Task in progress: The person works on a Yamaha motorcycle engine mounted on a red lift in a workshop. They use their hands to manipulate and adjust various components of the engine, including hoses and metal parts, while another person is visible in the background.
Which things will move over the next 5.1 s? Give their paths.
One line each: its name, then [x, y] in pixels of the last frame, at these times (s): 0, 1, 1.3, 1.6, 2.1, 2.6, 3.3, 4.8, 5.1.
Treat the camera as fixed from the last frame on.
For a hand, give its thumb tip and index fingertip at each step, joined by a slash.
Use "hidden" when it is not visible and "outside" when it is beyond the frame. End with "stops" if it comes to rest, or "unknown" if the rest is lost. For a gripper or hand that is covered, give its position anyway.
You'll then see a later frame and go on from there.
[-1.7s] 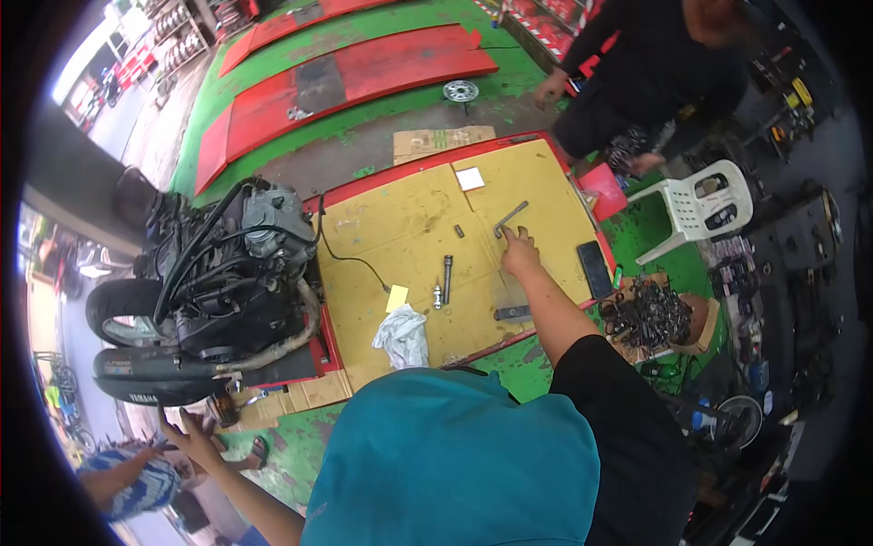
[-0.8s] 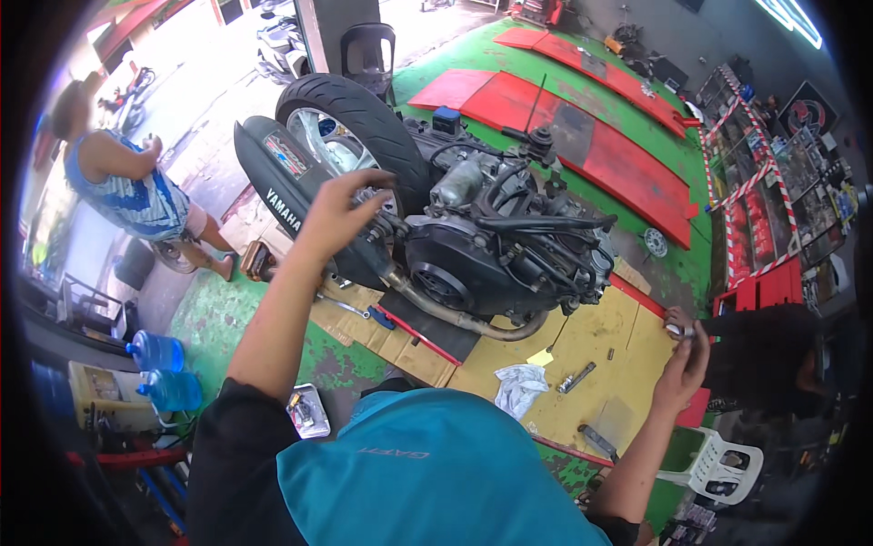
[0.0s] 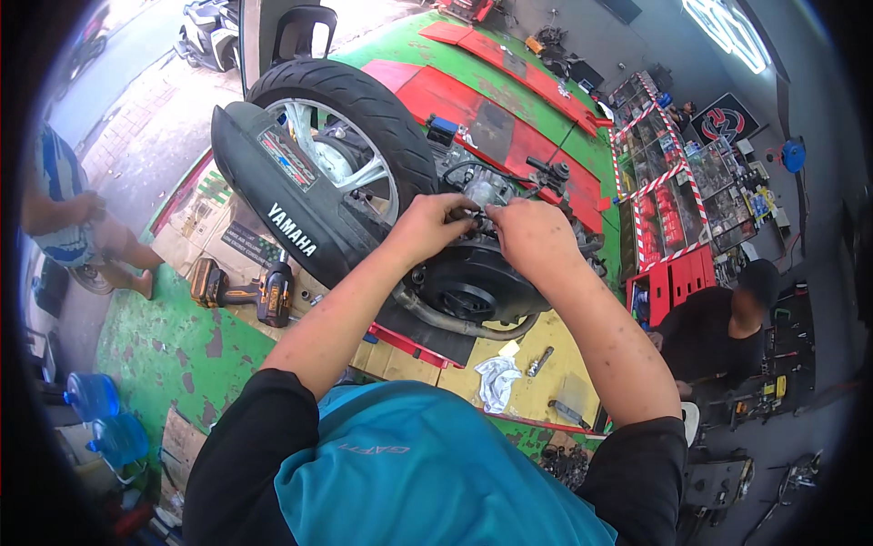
L-shaped metal socket wrench: [486, 214] [478, 220] [479, 218] [487, 215] [465, 201] hidden hidden [457, 167] [440, 161]
left hand: [471, 228]/[472, 209] [472, 230]/[475, 221] [473, 227]/[476, 220] [473, 230]/[472, 224] [450, 222]/[453, 208] [444, 225]/[450, 215] [442, 218]/[448, 209] [454, 219]/[452, 207] [452, 213]/[449, 207]
right hand: [510, 230]/[503, 221] [499, 241]/[504, 236] [504, 233]/[505, 225] [496, 217]/[497, 211] [482, 211]/[484, 200] [470, 256]/[469, 252] [470, 241]/[466, 234] [448, 181]/[459, 149] [434, 185]/[443, 154]

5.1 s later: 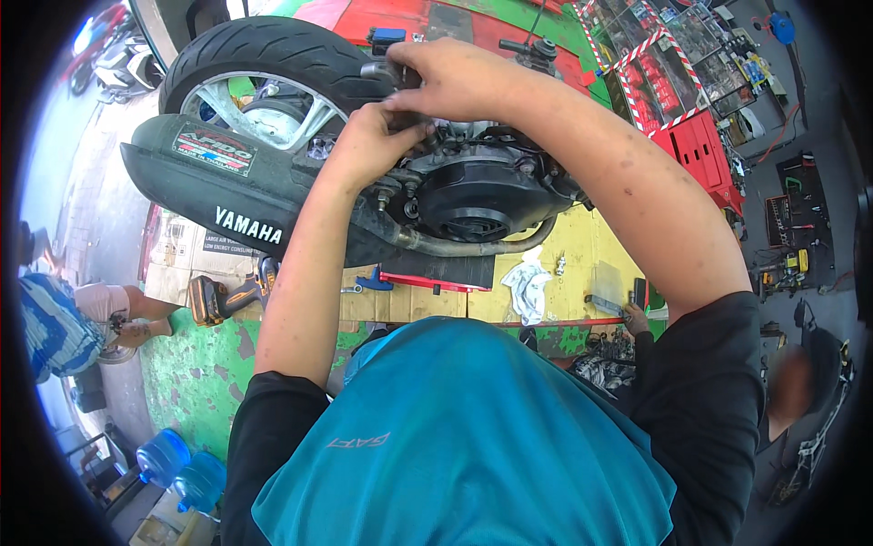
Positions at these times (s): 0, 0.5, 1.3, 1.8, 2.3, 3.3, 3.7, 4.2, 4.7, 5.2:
L-shaped metal socket wrench: [393, 76] [404, 71] [367, 68] [358, 72] [362, 73] [376, 80] [378, 78] [369, 79] [380, 87] [371, 76]
left hand: [428, 130]/[422, 124] [427, 136]/[421, 128] [374, 121]/[380, 101] [380, 108]/[386, 102] [375, 108]/[381, 98] [380, 113]/[378, 108] [397, 112]/[398, 100] [402, 116]/[402, 108] [393, 119]/[394, 108] [401, 116]/[402, 110]
right hand: [394, 106]/[395, 67] [386, 76]/[389, 62] [364, 92]/[385, 72] [364, 96]/[379, 86] [362, 100]/[379, 87] [367, 103]/[385, 89] [375, 97]/[385, 73] stops

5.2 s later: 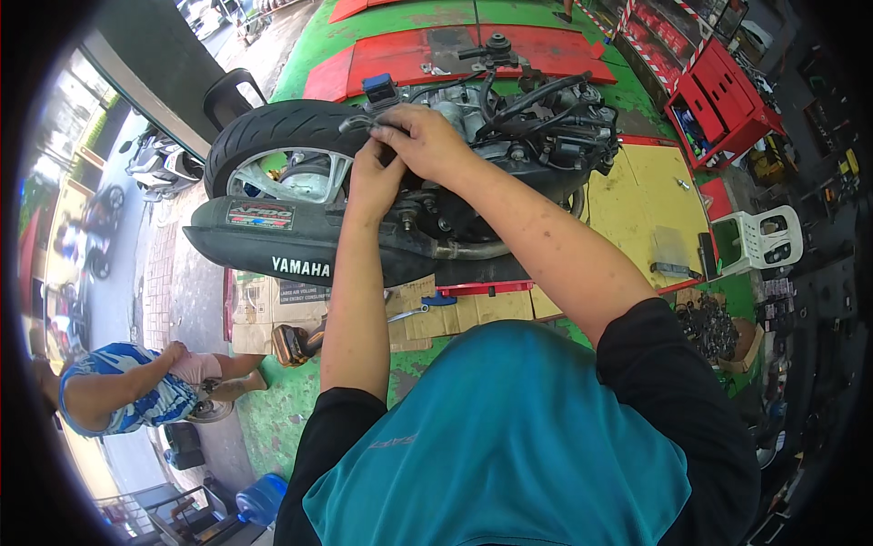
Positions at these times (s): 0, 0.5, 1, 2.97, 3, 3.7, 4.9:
L-shaped metal socket wrench: [364, 124] [379, 124] [368, 131] [410, 104] [411, 102] [405, 108] [409, 99]
left hand: [405, 148]/[405, 142] [408, 150]/[404, 144] [413, 155]/[406, 149] [436, 145]/[441, 129] [446, 145]/[446, 126] [450, 129]/[446, 120] [440, 128]/[436, 120]
right hand: [373, 139]/[378, 122] [371, 139]/[376, 124] [375, 139]/[379, 125] [420, 117]/[413, 91] [421, 117]/[411, 89] [416, 122]/[416, 106] [407, 114]/[410, 108]

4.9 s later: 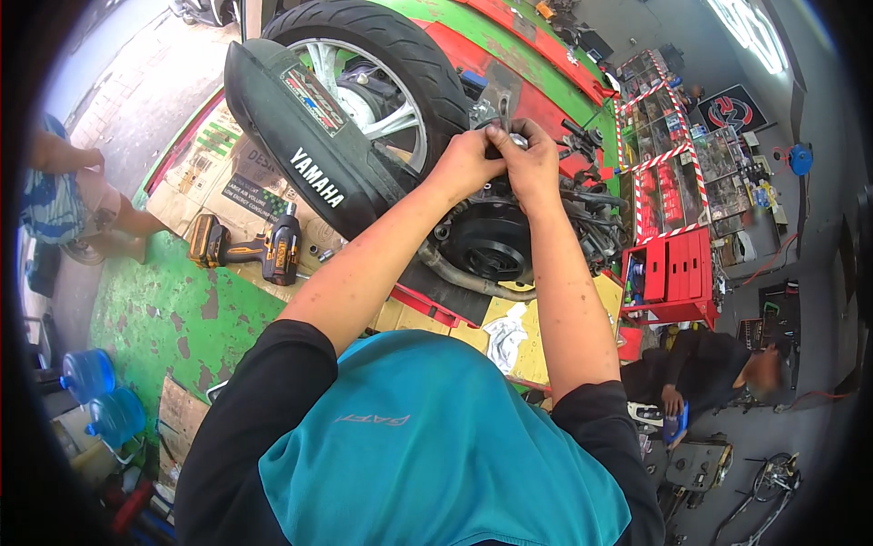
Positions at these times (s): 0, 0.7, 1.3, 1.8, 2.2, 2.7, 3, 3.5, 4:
L-shaped metal socket wrench: [505, 117] [510, 137] [507, 115] [505, 125] [504, 120] [495, 117] [509, 112] [649, 186] [576, 325]
left hand: [502, 157]/[500, 148] [509, 162]/[509, 149] [511, 161]/[514, 151] [510, 162]/[513, 148] [508, 163]/[507, 148] [496, 155]/[497, 145] [500, 163]/[504, 148] [498, 182]/[501, 169] [509, 168]/[513, 157]
right hand: [496, 128]/[495, 124] [499, 129]/[499, 123] [498, 125]/[497, 123] [505, 124]/[499, 122] [497, 126]/[494, 125] [492, 127]/[492, 124] [501, 118]/[490, 116] [628, 171]/[586, 162] [577, 325]/[557, 329]

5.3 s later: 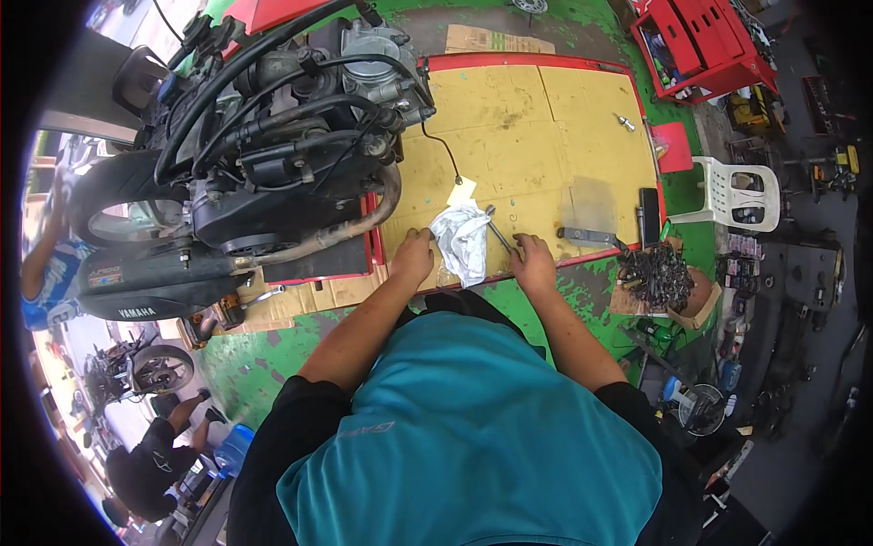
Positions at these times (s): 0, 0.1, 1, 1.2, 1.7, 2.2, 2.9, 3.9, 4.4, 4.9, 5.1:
silver cylindrical starter motor: [183, 141] [183, 141] [183, 141] [183, 141] [215, 116] [212, 123] [207, 125] [193, 146] [204, 137] [199, 136] [197, 135]
left hand: [428, 252]/[429, 238] [431, 253]/[431, 237] [164, 252]/[161, 233] [175, 169]/[180, 159] [228, 112]/[239, 138] [225, 121]/[236, 144] [219, 126]/[221, 146] [214, 156]/[188, 144] [216, 145]/[214, 143] [207, 130]/[215, 131] [209, 131]/[221, 134]
right hand: [515, 250]/[517, 236] [521, 261]/[525, 248] [509, 148]/[514, 134] [430, 130]/[443, 96] [219, 201]/[194, 165] [257, 212]/[233, 167] [243, 217]/[226, 170] stops

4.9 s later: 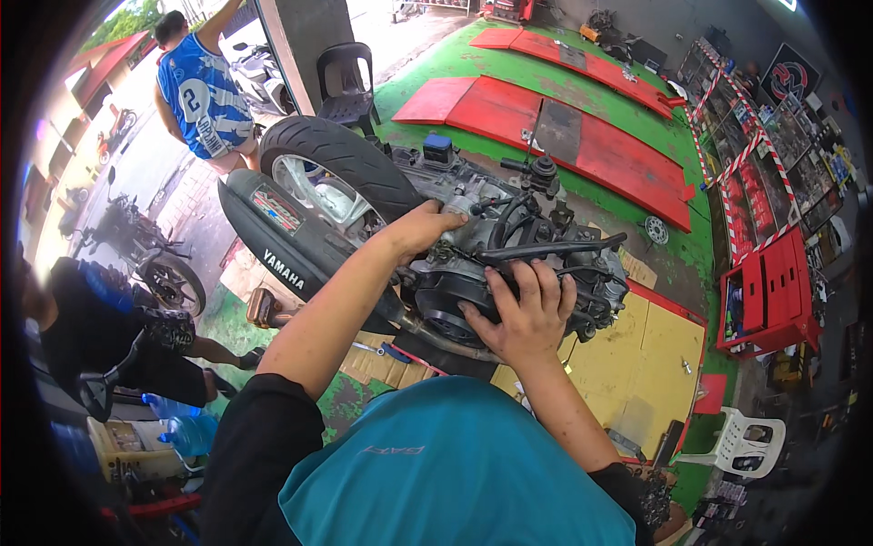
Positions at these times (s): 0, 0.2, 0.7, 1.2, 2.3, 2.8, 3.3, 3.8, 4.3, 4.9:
silver cylindrical starter motor: [457, 214] [457, 212] [456, 211] [454, 215] [443, 197] [459, 216] [455, 219] [462, 223] stops
left hand: [467, 217]/[450, 212] [469, 219]/[454, 219] [465, 230]/[445, 217] [465, 229]/[440, 213] [455, 223]/[427, 182] [468, 235]/[443, 205] [460, 230]/[436, 211] [458, 221]/[452, 211] [459, 216]/[454, 212] [472, 225]/[457, 222]

